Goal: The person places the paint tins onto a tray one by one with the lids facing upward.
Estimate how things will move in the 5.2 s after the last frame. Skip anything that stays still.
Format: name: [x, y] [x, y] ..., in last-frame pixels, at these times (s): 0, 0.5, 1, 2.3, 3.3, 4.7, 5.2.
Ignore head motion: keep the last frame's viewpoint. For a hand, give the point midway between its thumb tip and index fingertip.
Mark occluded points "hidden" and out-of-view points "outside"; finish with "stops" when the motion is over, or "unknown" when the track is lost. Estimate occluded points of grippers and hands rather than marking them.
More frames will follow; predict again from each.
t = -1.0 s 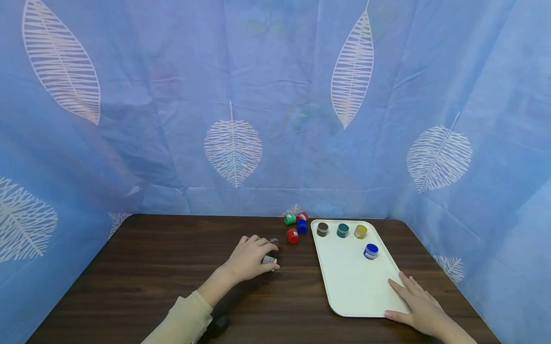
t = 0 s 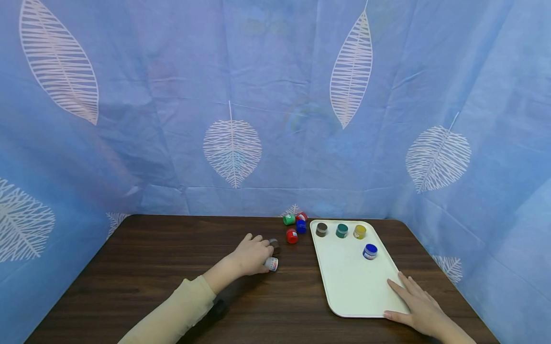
white paint tin: [271, 264] [282, 261] [297, 258] [341, 246] [351, 250] stops
left hand: [275, 265] [287, 261] [303, 258] [351, 246] [358, 249] [340, 248] [317, 244]

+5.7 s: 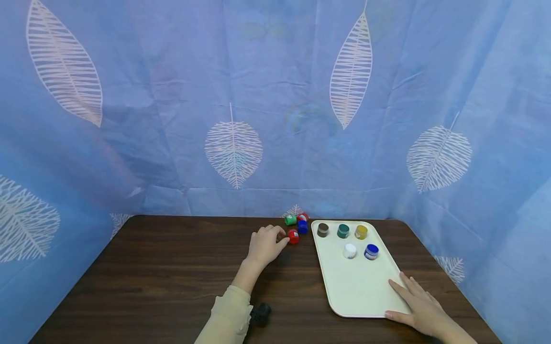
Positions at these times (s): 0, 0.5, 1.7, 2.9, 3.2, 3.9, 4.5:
brown paint tin: [270, 237] [267, 232] [293, 246] [326, 244] [328, 246] stops
left hand: [293, 238] [282, 238] [301, 249] [334, 245] [336, 247] [335, 249] [323, 242]

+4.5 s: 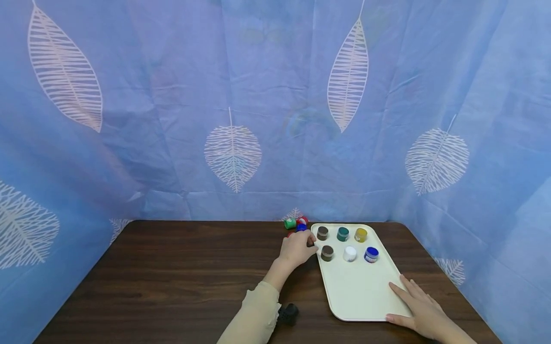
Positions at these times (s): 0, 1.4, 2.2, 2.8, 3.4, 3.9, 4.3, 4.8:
red paint tin: hidden [296, 242] [295, 240] [308, 250] [332, 264] [352, 272] [360, 274] [369, 273]
left hand: [323, 244] [302, 236] [303, 242] [317, 252] [340, 266] [359, 274] [369, 275] [378, 273]

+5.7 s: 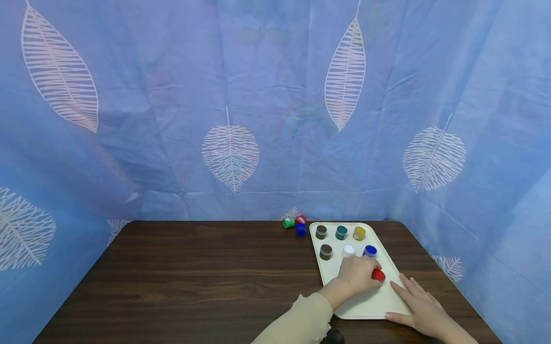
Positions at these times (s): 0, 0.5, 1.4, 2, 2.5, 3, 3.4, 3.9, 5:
left hand: [388, 276] [394, 276] [379, 273] [354, 250] [327, 234] [313, 230] [308, 230] [308, 229] [307, 235]

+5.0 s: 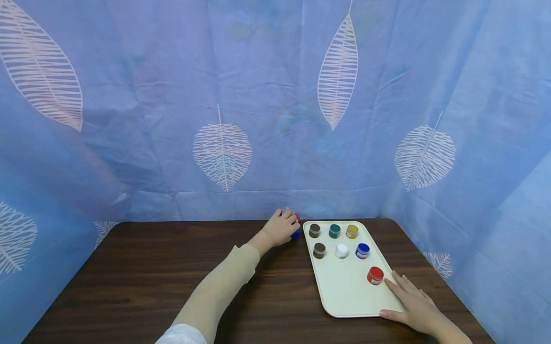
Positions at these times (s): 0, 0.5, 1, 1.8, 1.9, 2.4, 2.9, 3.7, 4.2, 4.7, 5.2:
dark blue paint tin: [295, 234] [299, 240] [310, 247] [333, 253] [335, 254] [348, 260] [354, 268] [356, 277] stops
left hand: [301, 234] [306, 240] [318, 248] [340, 255] [343, 255] [356, 262] [360, 269] [365, 278] [364, 276] [359, 271] [344, 262]

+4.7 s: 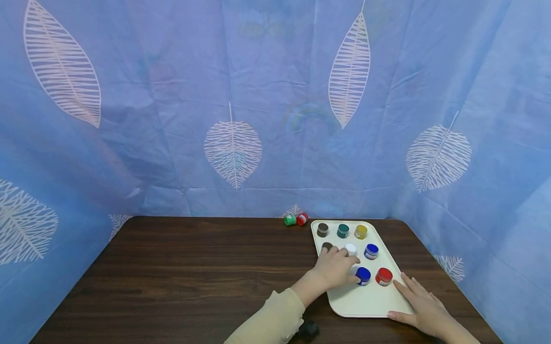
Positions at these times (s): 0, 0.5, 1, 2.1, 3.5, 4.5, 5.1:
light green paint tin: [290, 220] [290, 220] [290, 220] hidden [293, 226] [302, 239] [319, 250]
left hand: [367, 272] [352, 262] [333, 244] [302, 216] [301, 223] [310, 240] [326, 251]

